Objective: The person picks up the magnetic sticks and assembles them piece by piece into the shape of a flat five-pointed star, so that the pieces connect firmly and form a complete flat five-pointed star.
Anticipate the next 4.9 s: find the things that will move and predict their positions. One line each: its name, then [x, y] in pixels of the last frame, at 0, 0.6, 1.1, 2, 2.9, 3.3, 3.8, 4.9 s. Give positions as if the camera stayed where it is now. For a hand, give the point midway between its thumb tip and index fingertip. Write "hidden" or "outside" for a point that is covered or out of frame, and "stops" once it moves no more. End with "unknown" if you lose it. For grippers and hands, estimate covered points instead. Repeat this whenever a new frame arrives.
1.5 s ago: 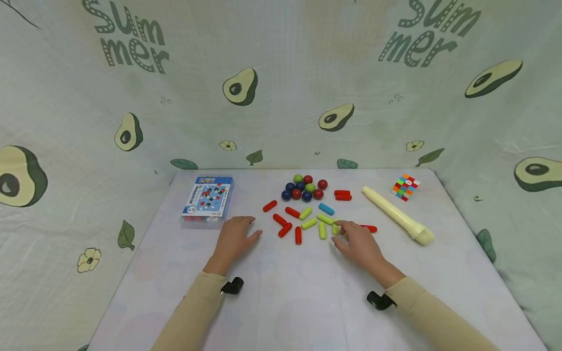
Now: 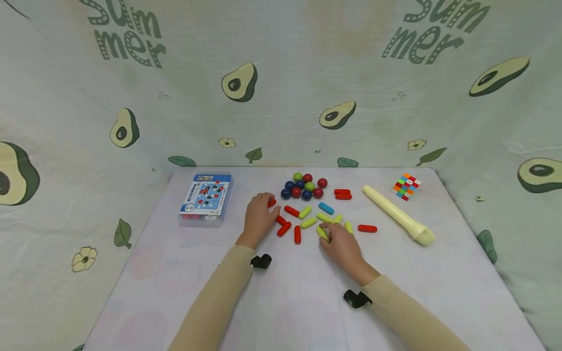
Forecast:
lime green magnetic stick: [322, 234] [321, 241] [322, 240] [322, 241] [328, 244] stops
dark blue magnetic ball: [285, 194] [285, 194] [285, 193] [292, 197] [313, 229] [313, 235] stops
left hand: [278, 204] [283, 194] [288, 193] [295, 199] [317, 233] [318, 237] [317, 237] [302, 234]
right hand: [322, 236] [321, 244] [320, 244] [320, 245] [326, 248] [325, 248] stops

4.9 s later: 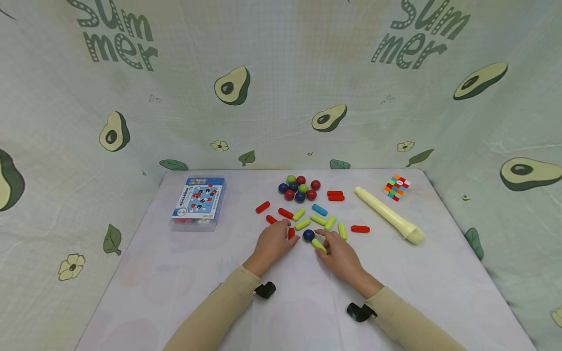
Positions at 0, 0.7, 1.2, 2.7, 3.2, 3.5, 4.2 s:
red magnetic stick: [292, 233] [292, 235] [292, 236] [301, 243] stops
left hand: [296, 235] [294, 240] [296, 242] [302, 246] stops

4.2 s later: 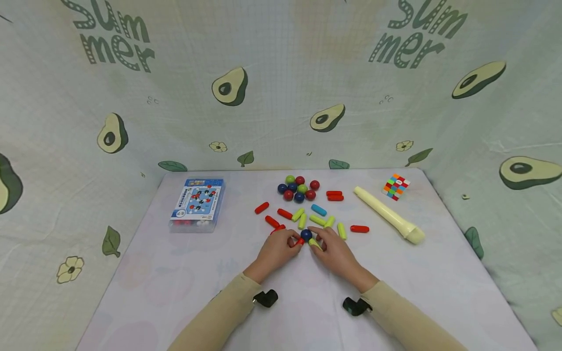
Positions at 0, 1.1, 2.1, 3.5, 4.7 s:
red magnetic ball: [288, 195] [288, 195] [289, 195] [292, 207] [284, 239]
left hand: [302, 246] [286, 205] [290, 197] [295, 209] [288, 243]

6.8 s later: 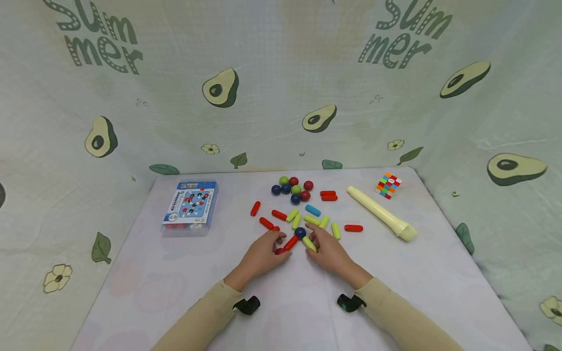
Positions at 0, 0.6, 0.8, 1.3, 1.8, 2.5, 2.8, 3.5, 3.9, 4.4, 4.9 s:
red magnetic ball: [305, 196] [305, 196] [305, 196] [305, 196] [305, 196] [305, 196] [306, 195] [308, 199] [308, 205] [312, 227] [317, 242]
left hand: [290, 249] [299, 237] stops
right hand: [307, 240] [307, 244] [307, 244] [307, 244] [313, 222] [310, 198] [306, 195] [309, 199] [309, 208] [313, 230] [319, 246]

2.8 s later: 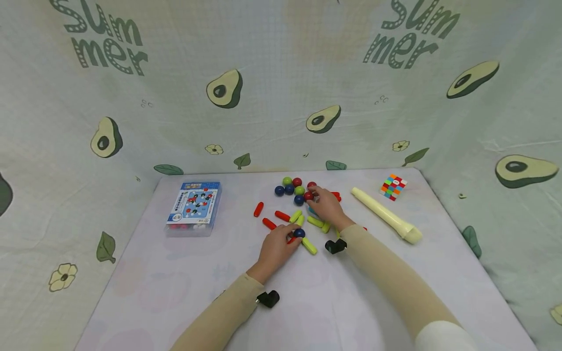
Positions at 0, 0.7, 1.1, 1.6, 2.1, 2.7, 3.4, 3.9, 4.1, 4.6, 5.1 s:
lime green magnetic stick: [309, 246] [309, 246] [310, 246] [309, 246] [309, 245] [309, 245] [310, 242] [310, 235] stops
red magnetic ball: [309, 196] [311, 200] [312, 207] [316, 228] [321, 243] [321, 255] [321, 252] [321, 245] stops
left hand: [302, 237] [302, 237] [302, 236] [302, 236] [302, 236] [302, 236] [294, 241] [287, 250] stops
right hand: [310, 197] [312, 200] [312, 209] [316, 231] [322, 248] [320, 260] [320, 257] [320, 249] [319, 248] [319, 234] [305, 221]

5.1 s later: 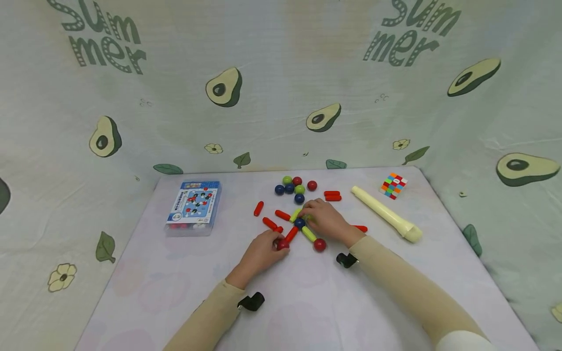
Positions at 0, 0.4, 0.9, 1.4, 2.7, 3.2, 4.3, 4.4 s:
lime green magnetic stick: hidden hidden hidden hidden [320, 224] [330, 253] [322, 257] [323, 257]
right hand: [305, 221] [303, 220] [303, 221] [303, 222] [319, 228] [327, 253] stops

